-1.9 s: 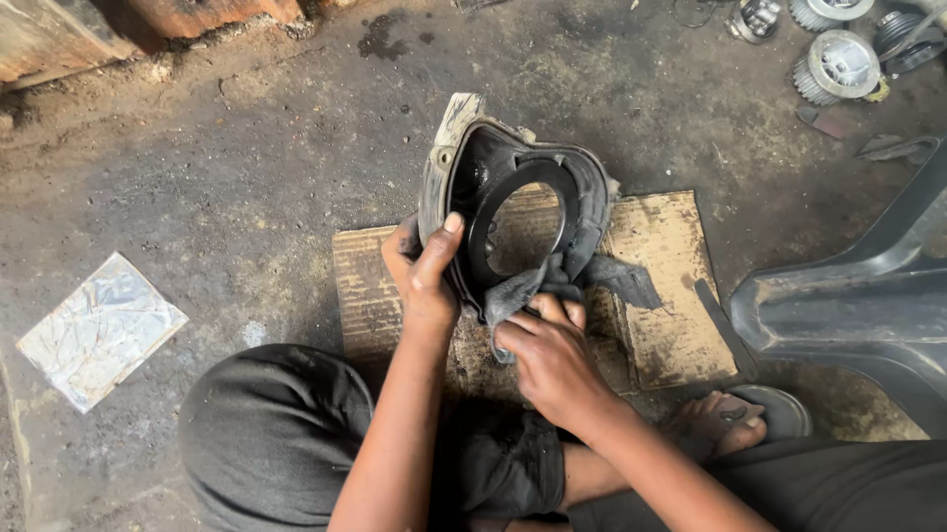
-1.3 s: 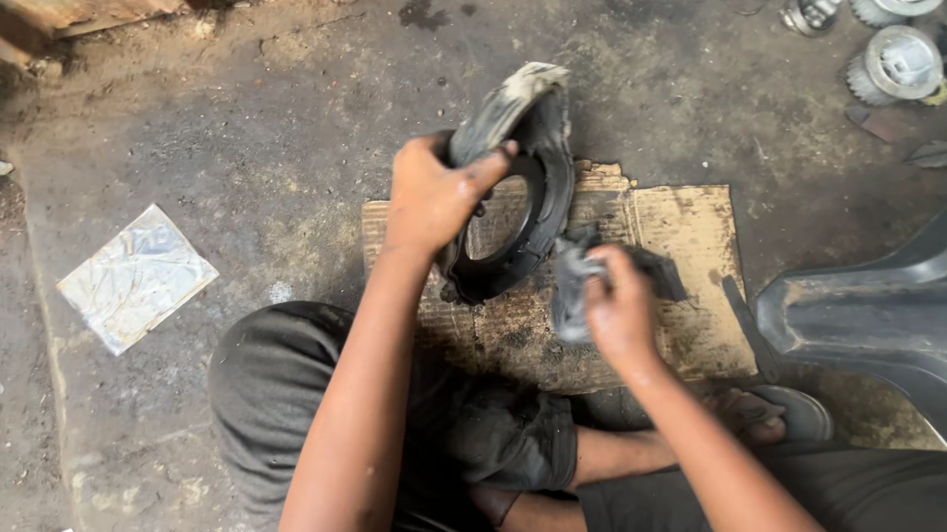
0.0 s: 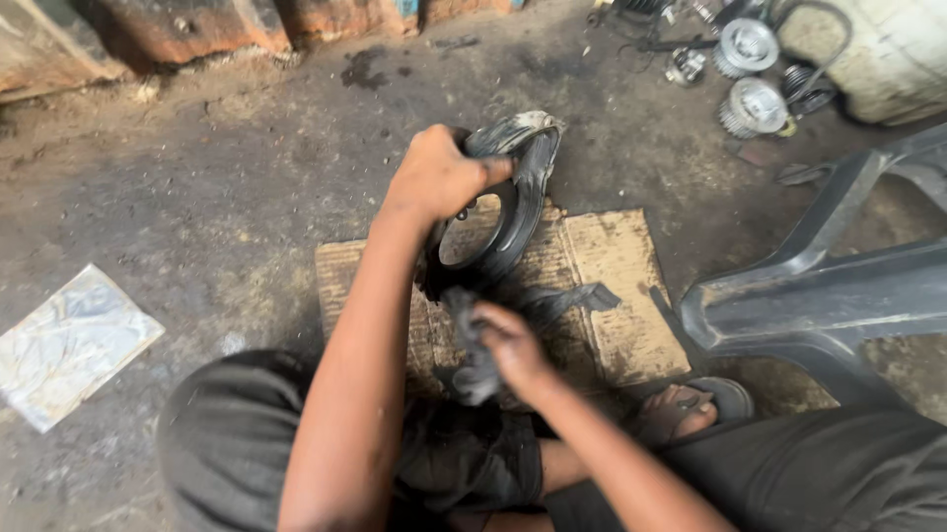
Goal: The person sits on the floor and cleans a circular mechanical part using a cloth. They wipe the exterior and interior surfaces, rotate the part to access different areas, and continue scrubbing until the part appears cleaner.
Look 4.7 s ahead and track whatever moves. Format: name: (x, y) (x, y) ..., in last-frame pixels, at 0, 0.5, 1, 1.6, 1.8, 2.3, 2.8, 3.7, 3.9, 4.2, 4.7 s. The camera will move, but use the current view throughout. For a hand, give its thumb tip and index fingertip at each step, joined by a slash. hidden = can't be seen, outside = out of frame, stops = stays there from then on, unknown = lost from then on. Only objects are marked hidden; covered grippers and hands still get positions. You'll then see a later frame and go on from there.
black ring-shaped engine cover: (496, 210) (577, 206) (577, 201) (597, 209) (577, 236) (513, 293) (514, 289) (517, 294) (524, 292) (518, 299) (551, 218)
grey cleaning cloth: (488, 340) (549, 307) (574, 263) (543, 262) (542, 291) (566, 257) (549, 291) (560, 298) (593, 279) (577, 273) (731, 263)
left hand: (508, 168)/(475, 169) (611, 152)/(581, 148) (622, 156)/(580, 132) (640, 190)/(604, 166) (625, 210)/(587, 217) (566, 237)/(530, 254) (563, 235)/(532, 247) (566, 242)/(533, 253) (566, 243)/(534, 255) (569, 242)/(537, 249) (497, 295)/(503, 230)
right hand: (484, 334)/(473, 319) (572, 273)/(566, 267) (599, 238)/(594, 225) (558, 288)/(547, 292) (584, 305)/(555, 299) (584, 296)/(553, 276) (558, 278)/(543, 257) (597, 310)/(565, 305) (597, 319)/(568, 305) (594, 316)/(566, 299) (819, 242)/(793, 207)

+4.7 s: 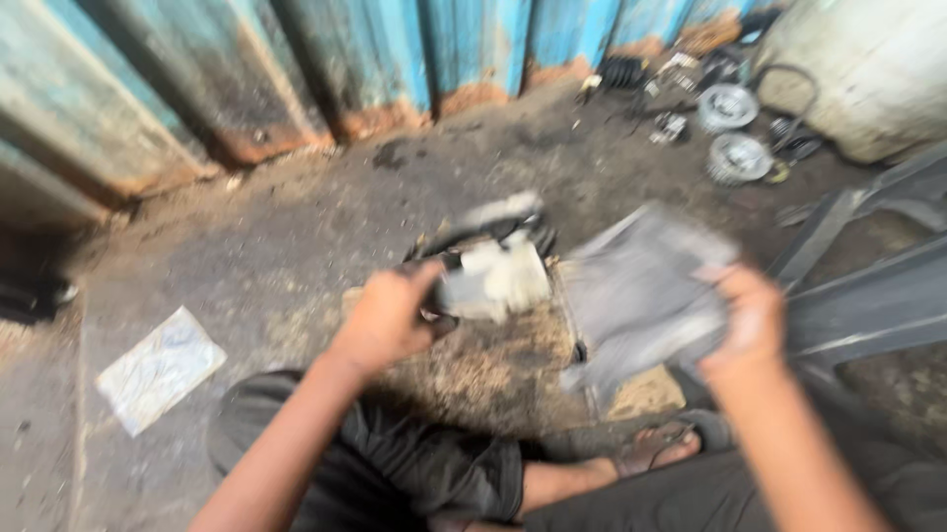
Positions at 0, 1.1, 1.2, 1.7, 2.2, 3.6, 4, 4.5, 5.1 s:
black ring-shaped engine cover: (485, 262) (469, 317) (470, 318) (468, 323) (472, 306) (468, 304) (472, 316) (474, 309) (497, 314)
grey cleaning cloth: (644, 299) (553, 368) (551, 370) (548, 377) (517, 358) (513, 348) (547, 352) (674, 352) (659, 339)
left hand: (441, 324)/(447, 271) (424, 293)/(402, 295) (420, 296)/(402, 293) (409, 307)/(405, 301) (417, 297)/(402, 283) (410, 306)/(408, 304) (416, 304)/(409, 297) (421, 283)/(414, 285) (441, 235)/(420, 232)
right hand: (709, 276)/(690, 249) (485, 390)/(476, 376) (488, 397)/(477, 378) (489, 419)/(480, 401) (455, 389)/(445, 367) (453, 366)/(438, 350) (582, 323)/(580, 314) (744, 292)/(727, 287) (732, 290)/(713, 285)

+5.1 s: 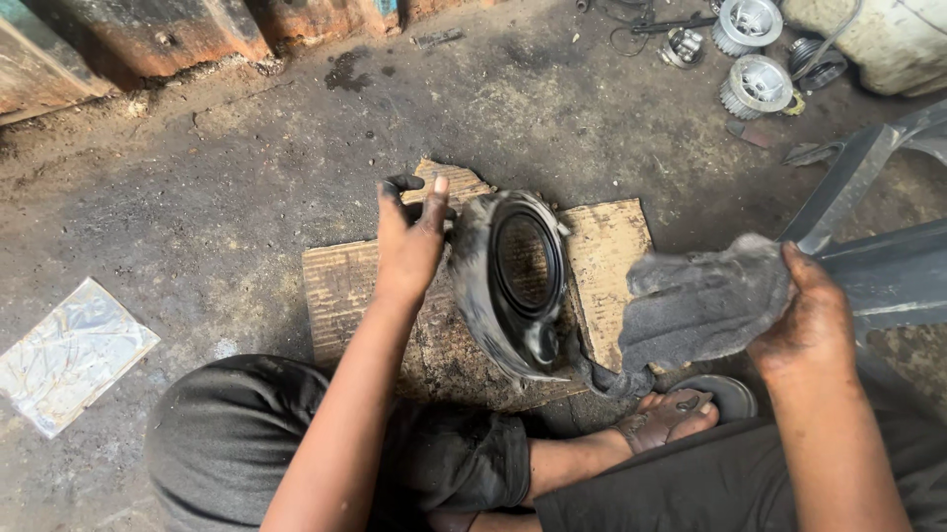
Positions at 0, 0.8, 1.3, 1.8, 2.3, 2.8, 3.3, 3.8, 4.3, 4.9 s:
black ring-shaped engine cover: (512, 284) (527, 248) (465, 207) (422, 202) (375, 203) (473, 210) (551, 225) (555, 219) (548, 213) (555, 222)
grey cleaning cloth: (698, 304) (686, 308) (688, 306) (691, 309) (689, 304) (628, 285) (566, 313) stops
left hand: (441, 192)/(410, 186) (529, 232)/(521, 236) (436, 203)/(421, 199) (395, 215)/(394, 225) (320, 212)/(343, 216) (459, 238)/(447, 239) (556, 289)/(537, 276) (540, 276)/(518, 266) (534, 269)/(513, 260) (546, 275)/(526, 264)
right hand: (791, 249)/(767, 243) (780, 249)/(759, 241) (772, 241)/(753, 238) (772, 247)/(753, 250) (779, 240)/(759, 256) (689, 279)/(664, 231) (573, 282)/(565, 260) (574, 290)/(562, 269) (566, 287)/(555, 271) (578, 286)/(572, 257)

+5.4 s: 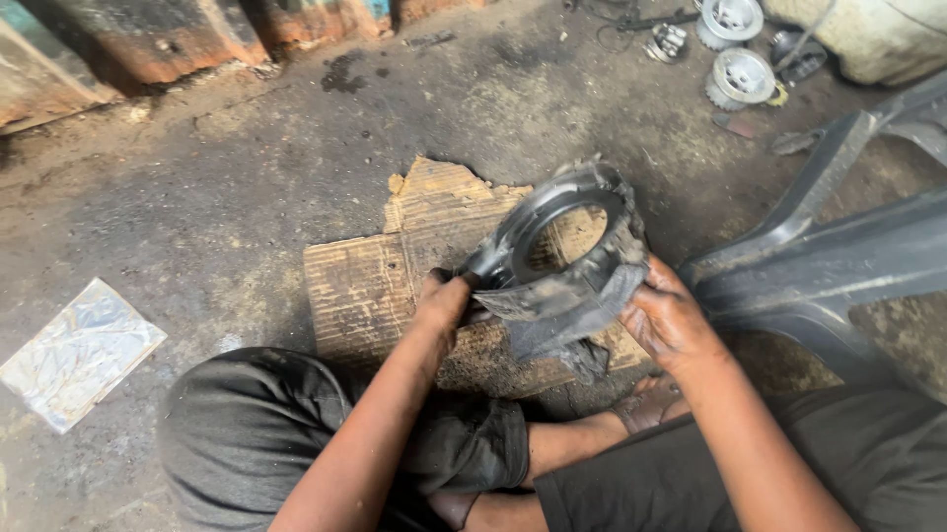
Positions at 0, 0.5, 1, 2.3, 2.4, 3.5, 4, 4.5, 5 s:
black ring-shaped engine cover: (558, 245) (531, 199) (529, 199) (648, 258) (631, 282) (491, 245) (479, 223) (511, 241) (539, 249)
grey cleaning cloth: (574, 325) (560, 332) (558, 334) (696, 292) (685, 332) (556, 299) (590, 280) (567, 296) (621, 275)
left hand: (475, 273)/(463, 272) (426, 247)/(411, 202) (423, 254)/(405, 206) (555, 325)/(536, 276) (565, 355)/(550, 303) (534, 314)/(537, 295) (454, 290)/(451, 253) (479, 317)/(484, 271) (580, 364)/(584, 353)
right hand: (622, 287)/(606, 250) (605, 286)/(581, 276) (604, 287)/(581, 279) (750, 258)/(711, 220) (728, 261)/(697, 240) (565, 256)/(547, 257) (663, 246)/(626, 238) (598, 253)/(580, 258) (649, 239)/(620, 232)

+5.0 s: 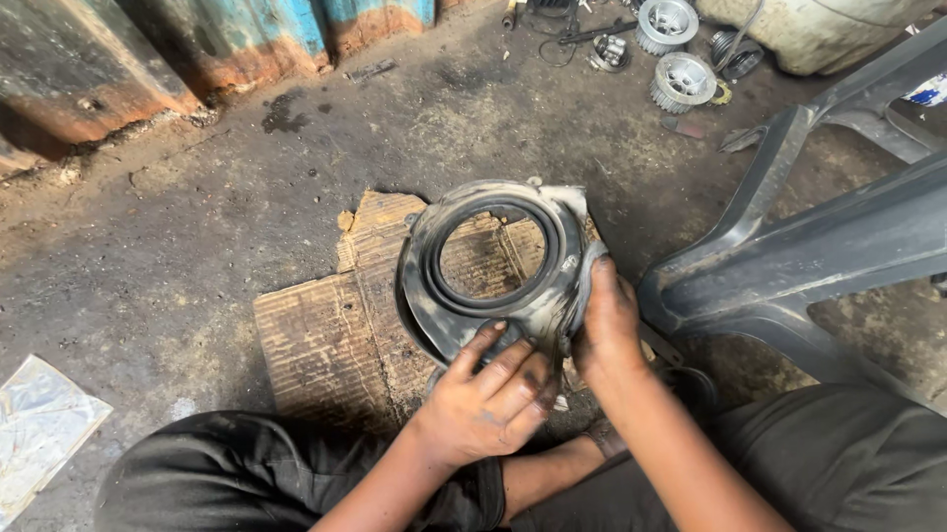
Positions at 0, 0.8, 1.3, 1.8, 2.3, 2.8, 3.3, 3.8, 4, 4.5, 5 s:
black ring-shaped engine cover: (496, 276) (509, 299) (474, 298) (488, 295) (422, 293) (430, 285) (430, 285) (430, 285) (424, 268) (427, 233) (420, 223)
grey cleaning cloth: (583, 293) (613, 272) (584, 298) (593, 284) (607, 289) (634, 278) (733, 292) (738, 333) (725, 335) (742, 318) (522, 335)
left hand: (543, 395)/(545, 385) (544, 369)/(515, 334) (531, 377)/(502, 339) (515, 386)/(500, 349) (459, 296)/(427, 294) (303, 242)/(405, 229) (314, 258)/(302, 244) (436, 317)/(428, 287) (453, 373)/(460, 275) (478, 310)/(409, 215) (484, 322)/(389, 180)
right hand: (606, 255)/(578, 250) (621, 270)/(590, 258) (588, 281)/(561, 270) (609, 262)/(603, 258) (696, 249)/(669, 233) (714, 240)/(687, 229) (752, 268)/(730, 250) (714, 285)/(697, 267) (709, 293)/(692, 273) (699, 298)/(695, 267) (574, 339)/(569, 330)

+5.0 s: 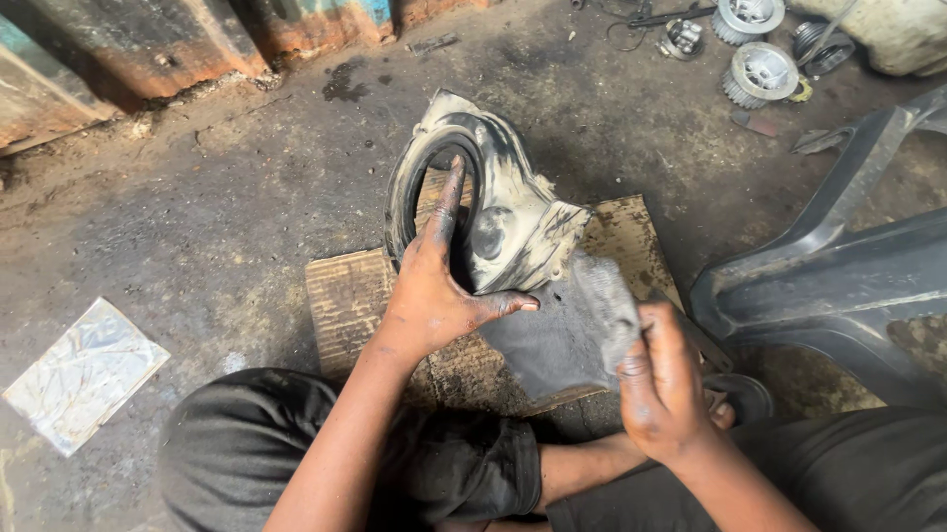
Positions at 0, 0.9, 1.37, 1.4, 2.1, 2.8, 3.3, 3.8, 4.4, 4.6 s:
black ring-shaped engine cover: (476, 204) (470, 213) (399, 181) (390, 182) (406, 207) (473, 253) (488, 254) (586, 262) (496, 250) (485, 248)
grey cleaning cloth: (570, 328) (568, 324) (857, 295) (860, 282) (711, 282) (717, 281) (668, 303) (548, 335) (579, 320) (635, 293)
left hand: (535, 312)/(451, 157) (533, 327)/(488, 181) (451, 268)/(349, 139) (444, 265)/(340, 138) (259, 224)/(340, 159) (319, 225)/(374, 205) (336, 221)/(422, 207) (496, 253)/(539, 248) (359, 220)/(446, 213) (356, 224)/(434, 209)
right hand: (626, 337)/(620, 328) (617, 319)/(620, 316) (819, 227)/(804, 220) (809, 226)/(793, 219) (798, 231)/(779, 215) (804, 233)/(814, 224) (743, 245)/(744, 240) (566, 287)/(554, 280) (664, 276)/(621, 251) (745, 290)/(747, 241)

